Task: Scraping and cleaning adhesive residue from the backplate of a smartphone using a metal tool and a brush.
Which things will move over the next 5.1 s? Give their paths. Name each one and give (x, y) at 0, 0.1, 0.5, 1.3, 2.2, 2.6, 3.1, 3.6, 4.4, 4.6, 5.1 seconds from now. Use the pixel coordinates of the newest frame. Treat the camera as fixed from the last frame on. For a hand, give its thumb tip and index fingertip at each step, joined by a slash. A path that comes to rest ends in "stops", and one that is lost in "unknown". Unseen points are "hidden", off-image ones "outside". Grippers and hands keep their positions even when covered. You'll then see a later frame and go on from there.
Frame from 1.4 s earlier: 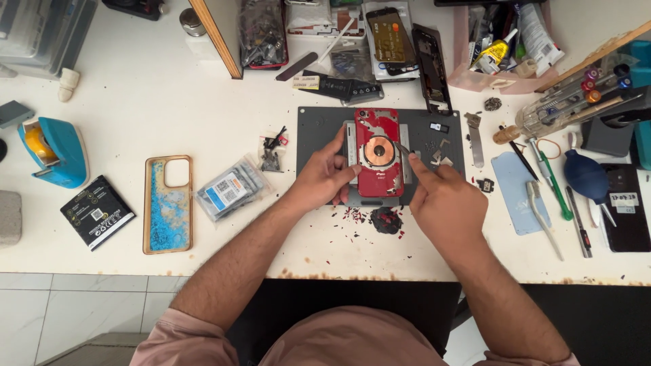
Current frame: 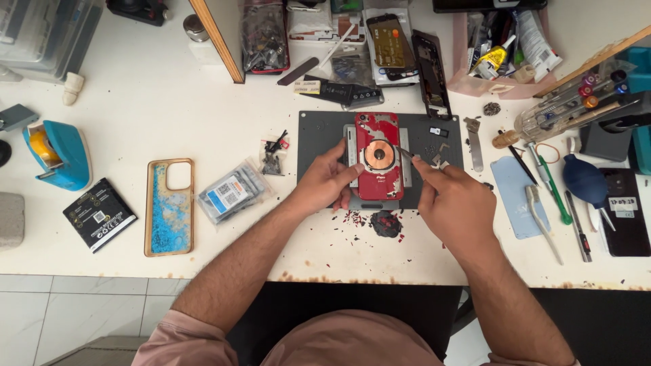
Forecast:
red smartphone clamped in a metal holder: (379, 157) (379, 157) (379, 156) (377, 154) (378, 157) (377, 156) (377, 156) (377, 156) (368, 146) stops
thin metal scraping tool: (408, 155) (408, 155) (409, 155) (410, 155) (407, 155) (408, 155) (419, 152) (427, 114) (432, 170) (424, 179) (441, 163)
left hand: (359, 170)/(349, 143) (360, 169)/(350, 142) (360, 169)/(349, 144) (358, 168)/(350, 143) (359, 169)/(349, 146) (357, 168)/(350, 143) (357, 165)/(349, 143) (352, 161)/(344, 142) (375, 121)/(370, 124) (379, 121)/(371, 123) (363, 195)/(358, 203)
right hand: (432, 179)/(419, 164) (433, 177)/(418, 164) (432, 178)/(418, 163) (435, 179)/(415, 163) (431, 176)/(418, 162) (431, 177)/(414, 162) (431, 164)/(428, 152) (413, 141)/(428, 147) (393, 187)/(414, 187) (387, 195)/(408, 193) (403, 188)/(427, 189)

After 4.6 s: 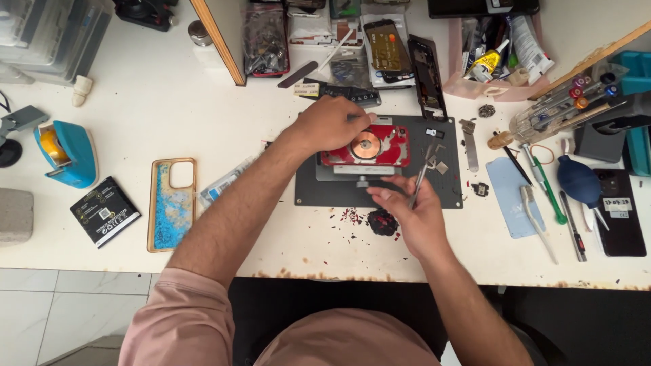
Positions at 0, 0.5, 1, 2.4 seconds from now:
thin metal scraping tool: (420, 177) (438, 162) (444, 112) (434, 137)
left hand: (376, 121)/(369, 123) (361, 193)/(356, 200) (349, 222)/(351, 228) (351, 155)/(348, 150)
right hand: (384, 193)/(405, 191) (400, 187)/(424, 187) (412, 128)/(437, 133) (401, 163)/(428, 165)

